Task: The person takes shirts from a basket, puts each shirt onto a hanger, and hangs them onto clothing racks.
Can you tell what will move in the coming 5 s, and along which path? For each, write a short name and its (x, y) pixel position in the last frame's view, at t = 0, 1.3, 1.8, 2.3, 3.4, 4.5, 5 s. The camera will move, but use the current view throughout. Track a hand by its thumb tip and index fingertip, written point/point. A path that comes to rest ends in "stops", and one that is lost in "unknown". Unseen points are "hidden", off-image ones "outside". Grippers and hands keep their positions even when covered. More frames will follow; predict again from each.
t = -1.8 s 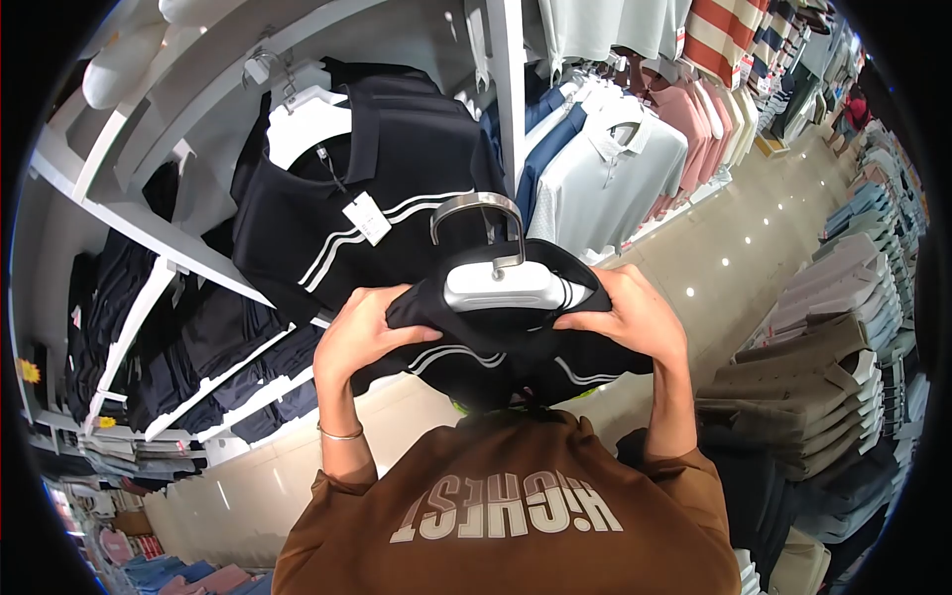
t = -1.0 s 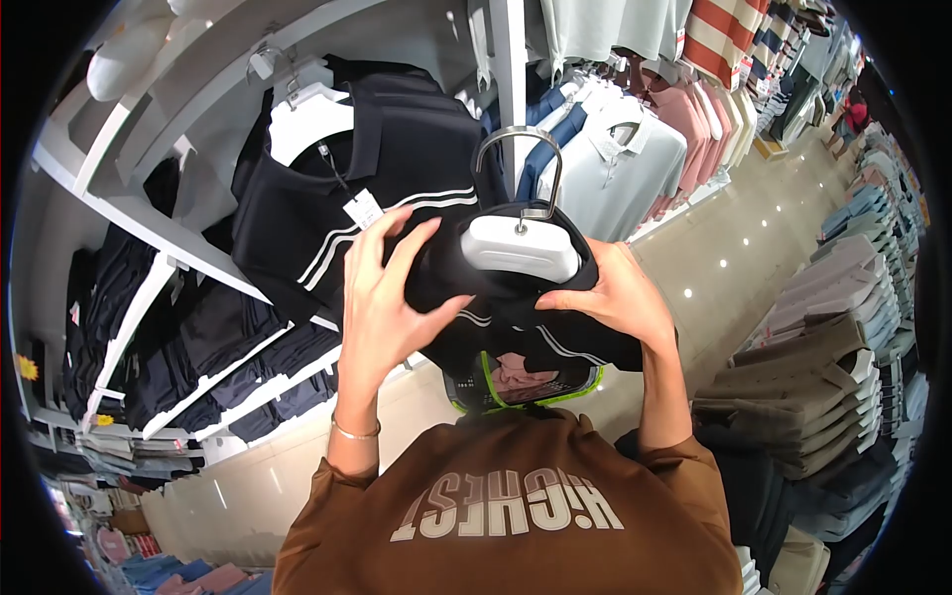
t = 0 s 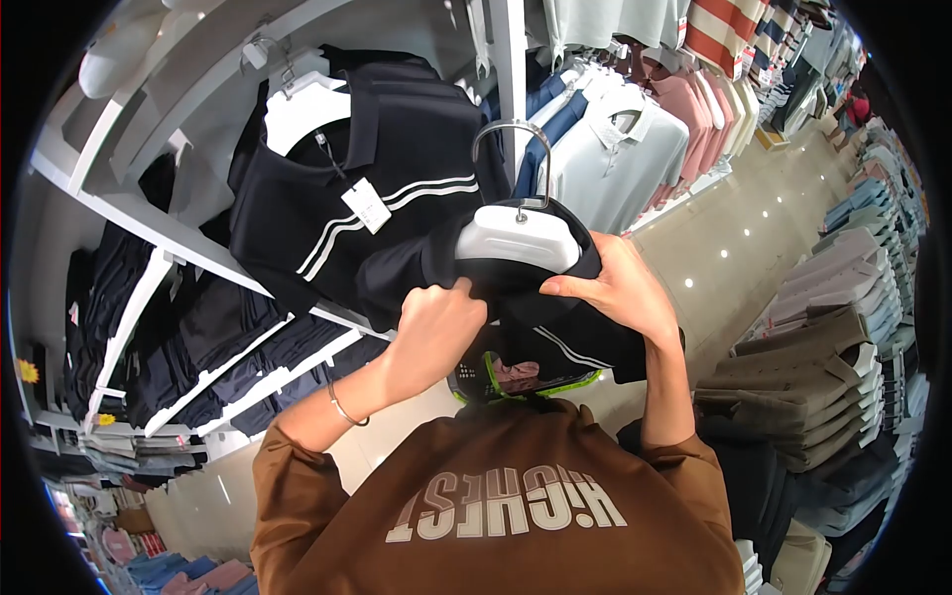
white hanger with metal hook: (518, 238) (531, 225) (499, 258) (504, 256) (500, 250) (495, 254) (498, 260)
left hand: (441, 331)/(457, 314) (510, 326)/(514, 320) (513, 310)/(500, 336) (509, 311)/(511, 334) (506, 310)/(516, 312) (509, 317)/(515, 320) (512, 309)/(506, 333)
right hand: (545, 286)/(565, 254) (557, 267)/(566, 250) (542, 290)/(549, 254) (526, 316)/(545, 259) (527, 312)/(543, 255) (538, 320)/(544, 267) (537, 323)/(547, 269)

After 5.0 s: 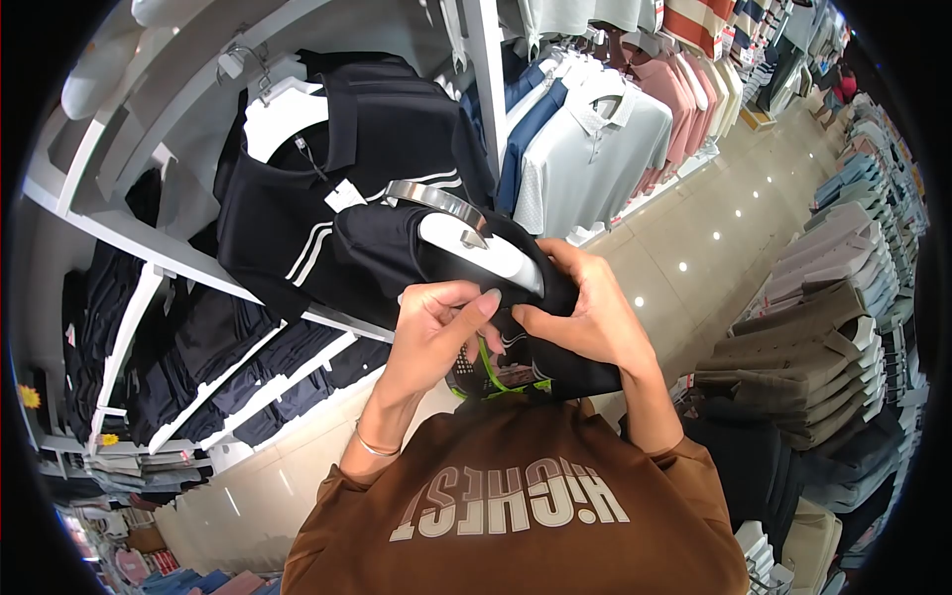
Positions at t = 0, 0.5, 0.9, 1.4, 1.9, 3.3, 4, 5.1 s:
black polo shirt with white stripes: (503, 305) (508, 285) (487, 237) (480, 249) (492, 243) (532, 248) (550, 264) (536, 267)
white hanger with metal hook: (479, 250) (543, 182) (562, 81) (557, 119) (612, 123) (652, 113) (661, 116) (608, 161)
left hand: (495, 299)/(491, 323) (453, 302)/(455, 285) (497, 297)/(486, 269) (518, 238)/(486, 212) (530, 266)/(493, 231) (506, 296)/(500, 314) (499, 336)/(498, 325) (507, 322)/(508, 320)
right hand: (521, 311)/(529, 256) (565, 221)/(576, 198) (600, 118)/(597, 83) (593, 170)/(588, 125) (643, 173)/(641, 129) (680, 152)/(673, 125) (682, 143)/(672, 133) (624, 186)/(621, 172)

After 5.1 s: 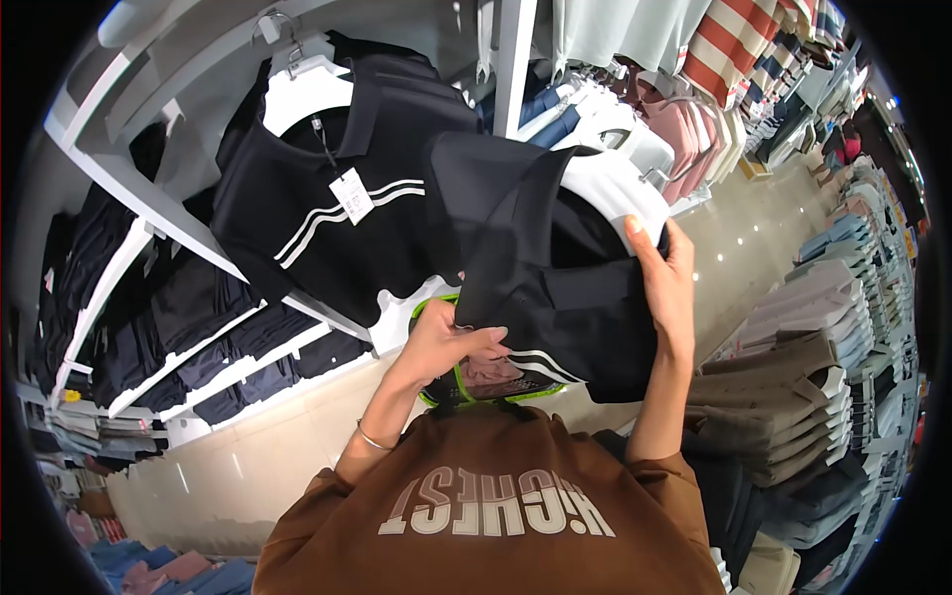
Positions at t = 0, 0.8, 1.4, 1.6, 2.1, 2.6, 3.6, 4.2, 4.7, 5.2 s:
black polo shirt with white stripes: (535, 283) (481, 289) (476, 281) (476, 281) (468, 283) (504, 277) (539, 259) (531, 268) (515, 274) (495, 275)
white hanger with metal hook: (619, 193) (536, 249) (531, 255) (532, 255) (537, 261) (603, 199) (627, 143) (607, 159) (549, 219) (540, 235)
left hand: (499, 332)/(499, 330) (506, 288)/(511, 295) (510, 283)/(522, 302) (511, 286)/(523, 305) (508, 288)/(523, 305) (496, 306)/(500, 327) (529, 288)/(505, 278) (531, 291)/(514, 287) (515, 280)/(512, 267) (515, 273)/(513, 259)
right hand: (631, 219)/(629, 205) (527, 308)/(538, 257) (528, 312)/(531, 261) (524, 315)/(528, 265) (527, 323)/(526, 274) (603, 236)/(610, 210) (636, 181)/(647, 162) (614, 194)/(625, 177) (554, 254)/(568, 230) (536, 290)/(546, 248)

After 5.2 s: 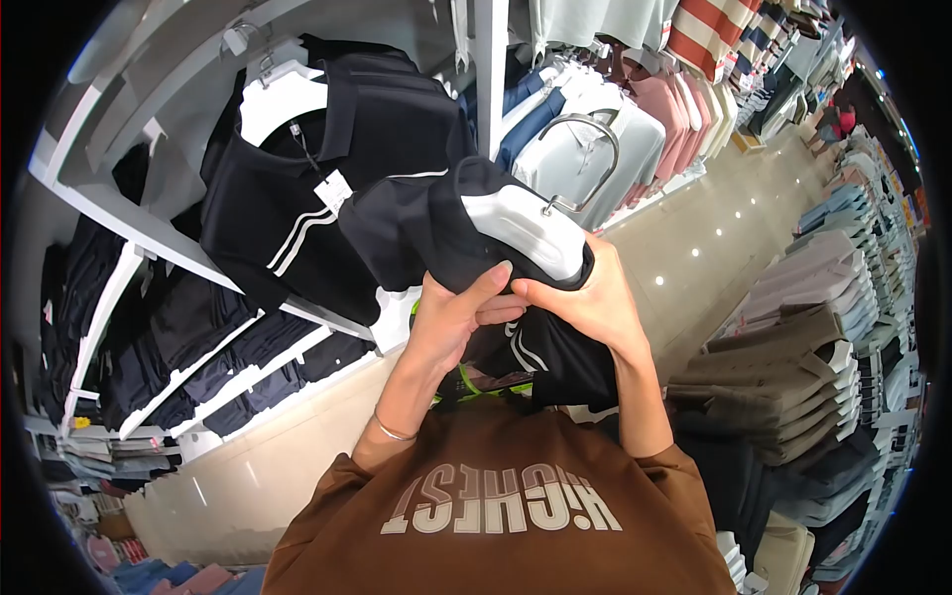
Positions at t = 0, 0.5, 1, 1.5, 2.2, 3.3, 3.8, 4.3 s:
black polo shirt with white stripes: (483, 271) (486, 269) (485, 272) (474, 279) (478, 268) (494, 261) (526, 253) (545, 289)
white hanger with metal hook: (528, 226) (542, 226) (541, 233) (539, 238) (541, 230) (594, 181) (601, 156) (578, 220)
left hand: (504, 267)/(503, 252) (508, 280)/(527, 276) (509, 282)/(522, 278) (517, 293)/(528, 287) (516, 285)/(526, 287) (498, 285)/(501, 293) (448, 278)/(441, 264) (443, 273)/(428, 251)
right hand: (527, 284)/(536, 239) (543, 280)/(549, 240) (534, 287)/(545, 247) (540, 300)/(535, 251) (540, 291)/(543, 243) (605, 221)/(602, 195) (619, 196)/(618, 175) (604, 242)/(607, 217)

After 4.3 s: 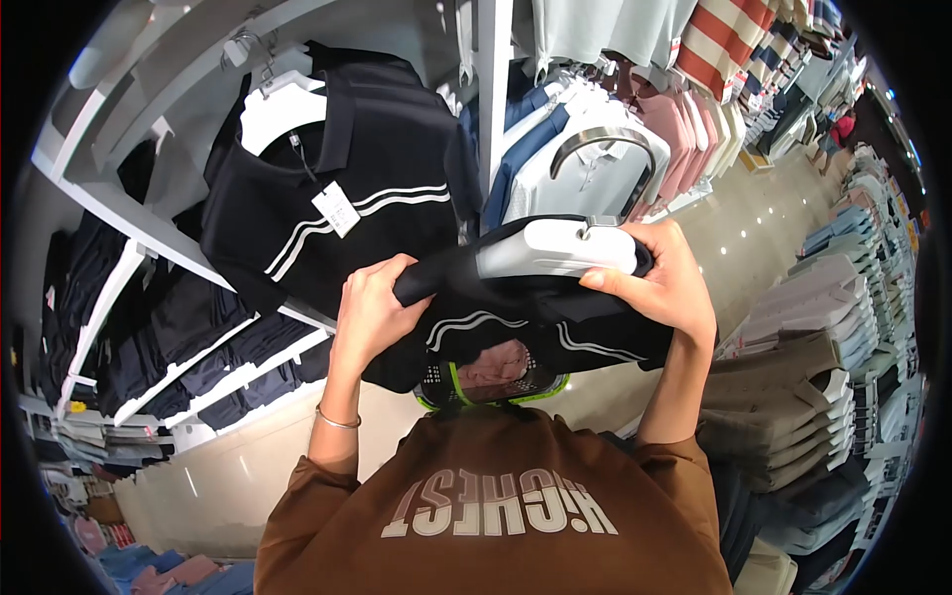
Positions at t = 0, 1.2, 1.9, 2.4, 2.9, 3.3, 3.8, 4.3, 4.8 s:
black polo shirt with white stripes: (528, 315) (497, 269) (367, 275) (333, 231) (356, 221) (340, 222) stops
white hanger with metal hook: (562, 250) (471, 170) (294, 168) (280, 138) (280, 124) stops
black shopping basket with green handles: (491, 369) (491, 369) (491, 369) (491, 369) (491, 369) (491, 369) (491, 369) (494, 344) (501, 333)
left hand: (430, 293)/(416, 270) (368, 326)/(338, 305) (207, 343)/(209, 327) (202, 274)/(204, 263) (284, 316)/(278, 317) (341, 383)/(348, 383) (427, 429)/(428, 428) (412, 465)/(415, 469) (405, 444)/(410, 450)
right hand: (585, 276)/(592, 248) (639, 211)/(624, 187) (476, 163)/(472, 142) (434, 141)/(437, 119) (495, 188)/(498, 188) (547, 310)/(538, 313) (553, 408)/(552, 412) (556, 361)/(569, 356) (553, 345)/(557, 356)

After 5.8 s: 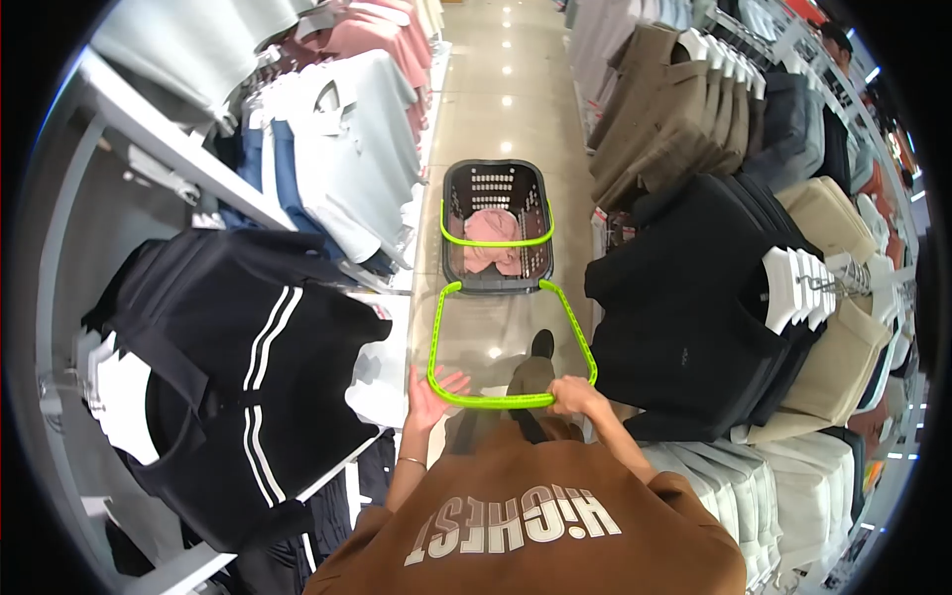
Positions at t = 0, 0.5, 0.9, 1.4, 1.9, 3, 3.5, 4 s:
black shopping basket with green handles: (495, 228) (503, 185) (504, 139) (489, 89) (487, 52) outside outside outside
left hand: (421, 367)/(444, 370) (456, 321)/(453, 325) (451, 229)/(447, 236) (432, 140)/(429, 143) (440, 93)/(439, 94) (473, 14)/(474, 20) (478, 1)/(482, 5) outside/(483, 1)
right hand: (552, 410)/(553, 400) (563, 355)/(555, 353) (545, 274)/(543, 269) (506, 172)/(509, 175) (499, 100)/(501, 103) (488, 18)/(495, 20) (481, 3)/(481, 6) (486, 5)/(487, 7)

